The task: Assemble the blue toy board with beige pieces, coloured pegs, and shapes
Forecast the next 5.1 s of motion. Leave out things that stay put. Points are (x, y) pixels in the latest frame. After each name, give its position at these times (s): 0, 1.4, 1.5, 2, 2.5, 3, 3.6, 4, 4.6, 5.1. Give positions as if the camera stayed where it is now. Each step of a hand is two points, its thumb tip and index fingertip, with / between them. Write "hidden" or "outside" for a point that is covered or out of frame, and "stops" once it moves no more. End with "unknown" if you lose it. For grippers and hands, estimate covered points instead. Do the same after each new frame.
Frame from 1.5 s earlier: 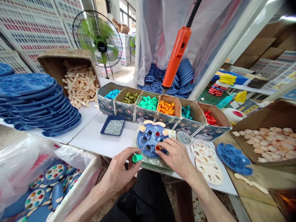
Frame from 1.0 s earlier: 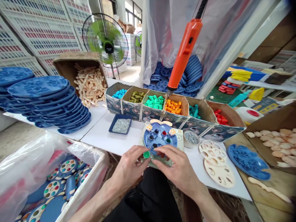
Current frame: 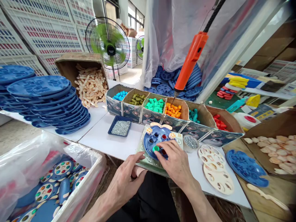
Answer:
olive green peg: hidden hidden hidden hidden (131, 91) (147, 108) (153, 138) (151, 141) hidden hidden
light blue peg: hidden hidden hidden hidden hidden (121, 102) (130, 142) (134, 145) (138, 144) (141, 146)
left hand: (143, 169)/(145, 154) (121, 94)/(120, 92) (122, 96)/(121, 93) (123, 102)/(122, 99) (121, 95)/(120, 92) (122, 101)/(123, 101) (129, 140)/(132, 139) (133, 144)/(135, 142) (136, 143)/(139, 140) (138, 144)/(141, 145)
right hand: (157, 150)/(156, 147) (136, 99)/(136, 97) (134, 100)/(135, 97) (132, 101)/(133, 99) (131, 95)/(128, 89) (145, 111)/(142, 106) (159, 140)/(149, 138) (158, 140)/(147, 140) (142, 150)/(140, 141) (142, 149)/(137, 143)

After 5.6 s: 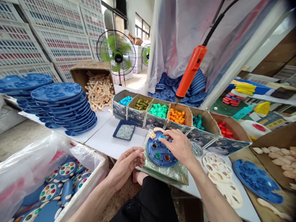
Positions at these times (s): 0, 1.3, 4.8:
left hand: (141, 151)/(144, 152) (153, 163)/(153, 152) unknown
right hand: (160, 138)/(163, 137) (185, 164)/(183, 158) outside

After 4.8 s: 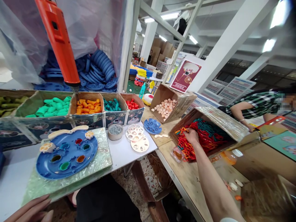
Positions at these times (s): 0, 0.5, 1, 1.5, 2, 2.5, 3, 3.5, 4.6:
red plastic shape: hidden hidden (164, 140) (91, 201) outside (72, 169) stops
orange plastic shape: hidden (177, 132) (164, 133) (89, 186) (68, 205) (18, 221) (19, 221) (38, 209) (79, 149)
teal plastic shape: hidden hidden (156, 138) (75, 203) outside outside outside outside outside
right hand: (182, 132)/(184, 130) (176, 133)/(177, 131) (163, 137)/(161, 135) (86, 194)/(83, 184) (57, 221)/(56, 212) (72, 164)/(69, 164) (70, 162)/(66, 163) (54, 198)/(43, 189) (79, 152)/(79, 145)

